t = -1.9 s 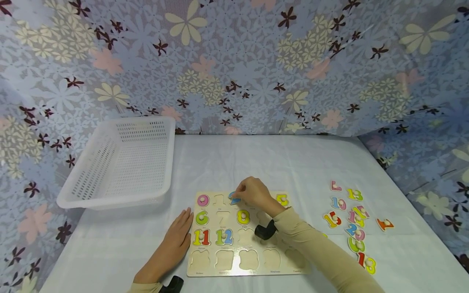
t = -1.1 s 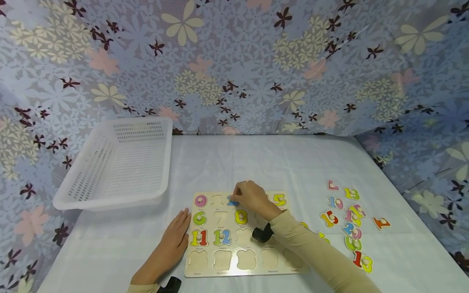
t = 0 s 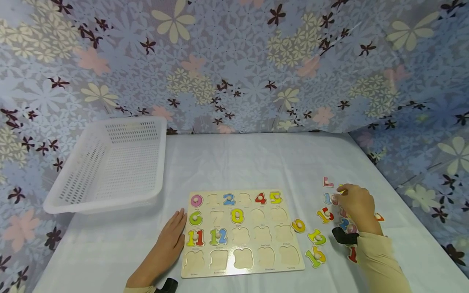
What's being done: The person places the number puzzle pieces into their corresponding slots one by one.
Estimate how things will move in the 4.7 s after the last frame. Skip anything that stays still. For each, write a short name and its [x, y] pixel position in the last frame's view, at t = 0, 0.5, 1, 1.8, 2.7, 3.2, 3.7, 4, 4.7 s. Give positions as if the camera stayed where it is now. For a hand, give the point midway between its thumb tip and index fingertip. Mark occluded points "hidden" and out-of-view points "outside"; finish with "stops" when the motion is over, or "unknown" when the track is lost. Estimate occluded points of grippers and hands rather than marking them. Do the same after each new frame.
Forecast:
blue and pink number 10 puzzle piece: [331, 199] [329, 200] [321, 198] [279, 215] stops
orange number 9 puzzle piece: [298, 225] [298, 225] [298, 225] [298, 225] [298, 225] [298, 225] [298, 223] [286, 211] [256, 214]
right hand: [340, 193] [335, 198] [326, 197] [287, 213] [310, 208] [304, 223] [304, 222] [292, 211] [263, 214]

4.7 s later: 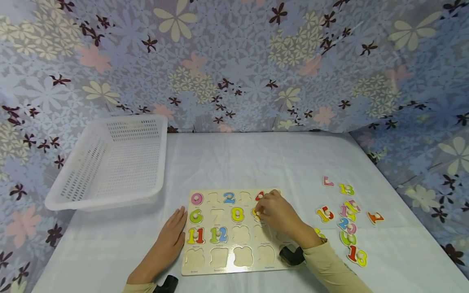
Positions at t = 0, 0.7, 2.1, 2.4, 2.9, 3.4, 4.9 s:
pink number 7 puzzle piece: [328, 181] [328, 181] [325, 179] [300, 173] [236, 194] [217, 213] [217, 215]
right hand: [264, 213] [263, 214] [331, 181] [307, 174] [244, 191] [224, 210] [313, 201]

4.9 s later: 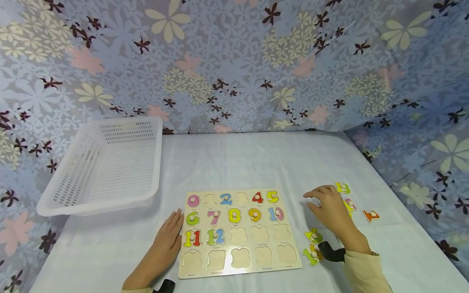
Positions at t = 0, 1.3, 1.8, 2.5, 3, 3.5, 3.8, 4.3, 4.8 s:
yellow and red number 15 puzzle piece: hidden [322, 213] [299, 221] [280, 232] stops
yellow and pink number 17 puzzle piece: [349, 205] [349, 205] [349, 205] [349, 205] [349, 205] [349, 205] [348, 205] [347, 204] [341, 199]
right hand: [310, 200] [324, 211] [302, 218] [285, 229] [283, 229] [293, 225] [340, 206] [351, 203] [341, 198]

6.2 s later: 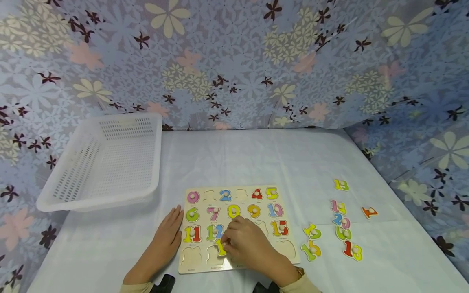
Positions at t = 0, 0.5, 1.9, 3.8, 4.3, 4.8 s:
yellow and pink number 17 puzzle piece: [223, 247] [229, 251] [214, 256] stops
yellow and green number 19 puzzle piece: [312, 231] [312, 231] [312, 231] [310, 224] [239, 228] [194, 249]
right hand: [232, 243] [238, 248] [224, 251] [312, 222] [244, 225] [201, 245]

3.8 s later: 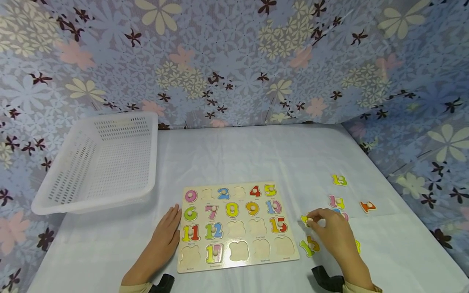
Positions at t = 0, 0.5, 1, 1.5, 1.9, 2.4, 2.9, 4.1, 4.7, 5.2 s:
yellow and green number 19 puzzle piece: [308, 221] [236, 227] [191, 249] [227, 232] [261, 241] [261, 249] stops
green number 3 puzzle piece: [341, 229] [341, 229] [341, 229] [341, 229] [341, 229] [341, 229] [341, 229] [340, 227] [279, 198] [243, 198]
right hand: [310, 219] [242, 223] [199, 244] [233, 232] [268, 240] [267, 247] [265, 247] [345, 224] [286, 195] [248, 195]

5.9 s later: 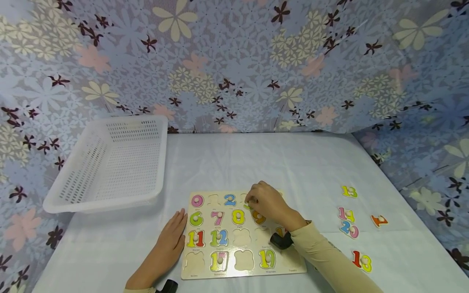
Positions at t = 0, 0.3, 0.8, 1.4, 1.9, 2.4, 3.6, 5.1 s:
pink and yellow number 14 puzzle piece: [346, 215] [346, 215] [346, 215] [346, 215] [346, 215] [346, 215] [344, 205] [264, 236]
right hand: [253, 202] [252, 201] [248, 197] [249, 197] [249, 197] [267, 195] [340, 207] [277, 230]

